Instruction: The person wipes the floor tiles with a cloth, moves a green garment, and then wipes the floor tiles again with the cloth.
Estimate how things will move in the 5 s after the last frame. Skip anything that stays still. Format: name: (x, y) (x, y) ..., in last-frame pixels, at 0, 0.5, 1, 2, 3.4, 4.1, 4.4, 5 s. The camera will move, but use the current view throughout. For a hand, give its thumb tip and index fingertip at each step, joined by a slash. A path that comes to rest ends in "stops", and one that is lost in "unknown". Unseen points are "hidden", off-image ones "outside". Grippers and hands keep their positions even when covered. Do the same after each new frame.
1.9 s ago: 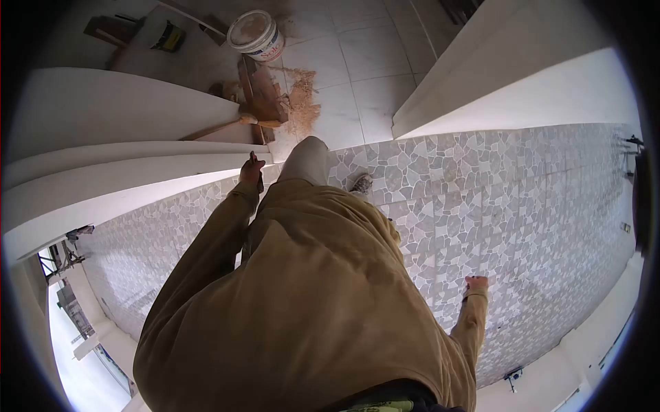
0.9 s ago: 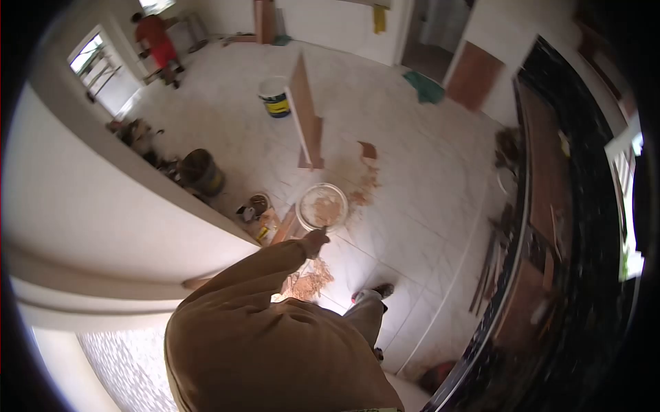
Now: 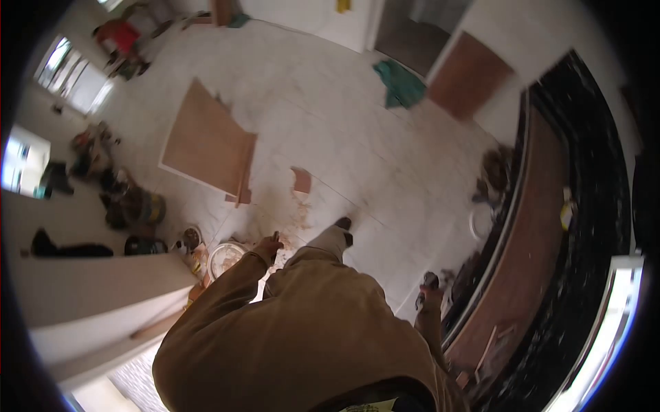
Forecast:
black and grey patterned cloth: (428, 285) (445, 242) (492, 147) (474, 152) (472, 167) (474, 160) (476, 159) (473, 164)
small slim metal hand tool: (276, 237) (390, 185) (463, 113) hidden hidden hidden hidden hidden
left hand: (283, 246)/(277, 246) (390, 187)/(384, 188) (464, 116)/(460, 116) (467, 141)/(466, 143) (463, 136)/(463, 140) (460, 134)/(460, 137) stops
right hand: (419, 287)/(425, 289) (446, 238)/(450, 240) (492, 156)/(495, 164) (468, 152)/(476, 153) (467, 168)/(473, 166) (470, 162)/(476, 160) (474, 162)/(477, 159) (470, 165)/(474, 165)

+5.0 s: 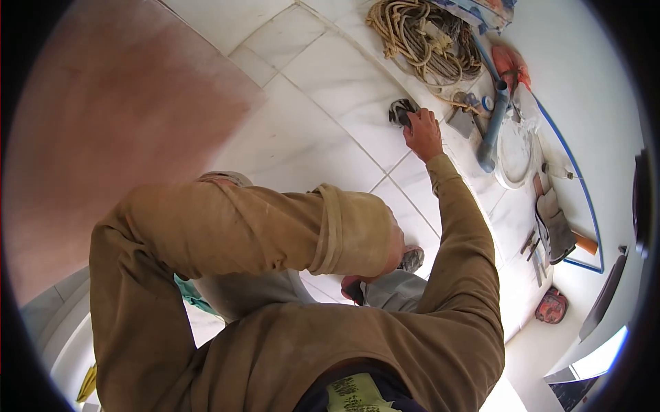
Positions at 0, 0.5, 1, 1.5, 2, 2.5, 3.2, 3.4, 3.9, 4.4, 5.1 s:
black and grey patterned cloth: (402, 113) (393, 102) (403, 93) (402, 97) (373, 65) (394, 88) (392, 90) (398, 95) (399, 98) (412, 114) (388, 86)
left hand: (347, 278)/(366, 257) (364, 270)/(373, 258) (364, 272)/(377, 258) (362, 278)/(372, 262) (382, 268)/(388, 253) (399, 275)/(393, 268) (398, 272)/(396, 263) (387, 278)/(386, 270) (394, 280)/(401, 267) (374, 292)/(379, 283) (366, 299)/(373, 296)
right hand: (406, 129)/(408, 112) (393, 116)/(398, 109) (400, 110)/(405, 97) (404, 115)/(409, 101) (376, 80)/(380, 72) (393, 101)/(398, 94) (396, 102)/(394, 92) (401, 110)/(401, 100) (402, 110)/(400, 97) (416, 128)/(415, 114) (397, 102)/(393, 93)

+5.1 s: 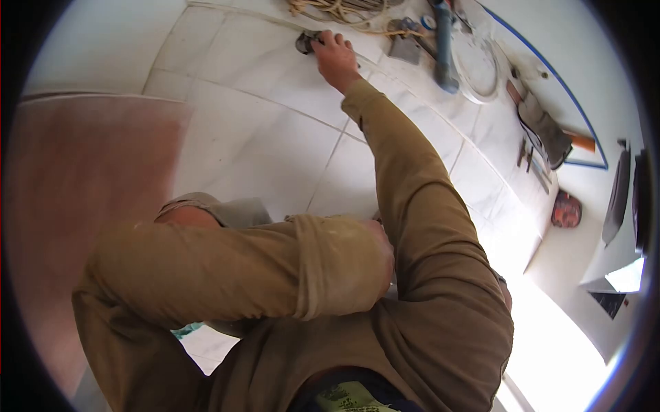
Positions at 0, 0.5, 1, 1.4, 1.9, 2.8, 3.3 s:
black and grey patterned cloth: (308, 42) (358, 71) (431, 113) (353, 61) (402, 92) (451, 132) (458, 137)
left hand: (352, 277)/(360, 270) (344, 307)/(351, 297) (364, 285)/(371, 274) (366, 295)/(368, 284) (395, 275)/(399, 265) (486, 251)/(483, 248) (473, 262)/(471, 254)
right hand: (324, 55)/(316, 47) (367, 80)/(361, 72) (436, 122)/(434, 112) (360, 72)/(354, 63) (411, 105)/(405, 94) (454, 138)/(451, 134) (460, 146)/(461, 137)

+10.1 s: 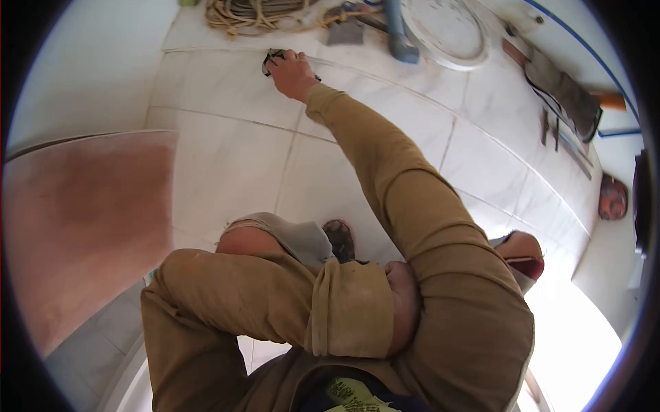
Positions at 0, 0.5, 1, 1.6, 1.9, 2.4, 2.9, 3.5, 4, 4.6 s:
black and grey patterned cloth: (274, 61) (445, 116) (466, 128) (494, 148) (449, 128) (378, 89) (530, 175) (500, 152) (537, 189) (526, 172)
left hand: (375, 323)/(386, 310) (401, 326)/(409, 316) (423, 310)/(429, 301) (443, 303)/(446, 296) (460, 313)/(470, 298) (477, 277)/(487, 263) (491, 278)/(494, 269) (541, 284)/(543, 270) (519, 257)/(518, 256) (521, 287)/(513, 284)
right hand: (279, 76)/(272, 65) (447, 131)/(440, 114) (465, 140)/(461, 128) (488, 158)/(488, 145) (438, 136)/(446, 123) (377, 105)/(372, 94) (520, 178)/(523, 172) (492, 168)/(492, 154) (532, 186)/(544, 189) (521, 167)/(532, 172)

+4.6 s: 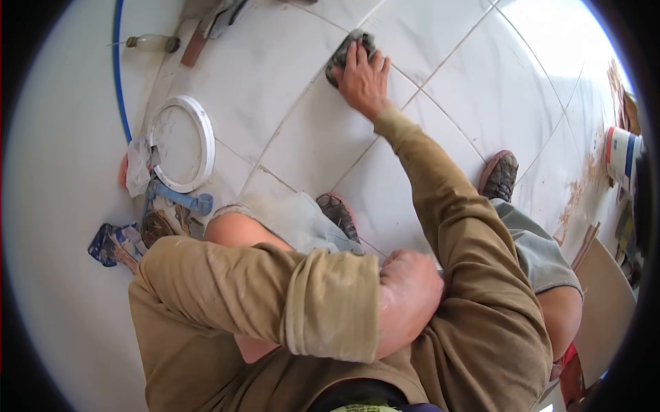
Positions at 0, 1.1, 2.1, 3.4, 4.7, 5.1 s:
black and grey patterned cloth: (350, 56) (354, 51) (352, 50) (382, 19) outside (397, 8)
left hand: (398, 308)/(408, 290) (396, 308)/(426, 284) (390, 306)/(411, 284) (397, 307)/(421, 284) (539, 171)/(546, 149) (560, 164)/(566, 141)
right hand: (337, 69)/(353, 43) (352, 54)/(358, 38) (351, 53)/(356, 44) (385, 22)/(386, 14) outside (402, 14)/(400, 10)

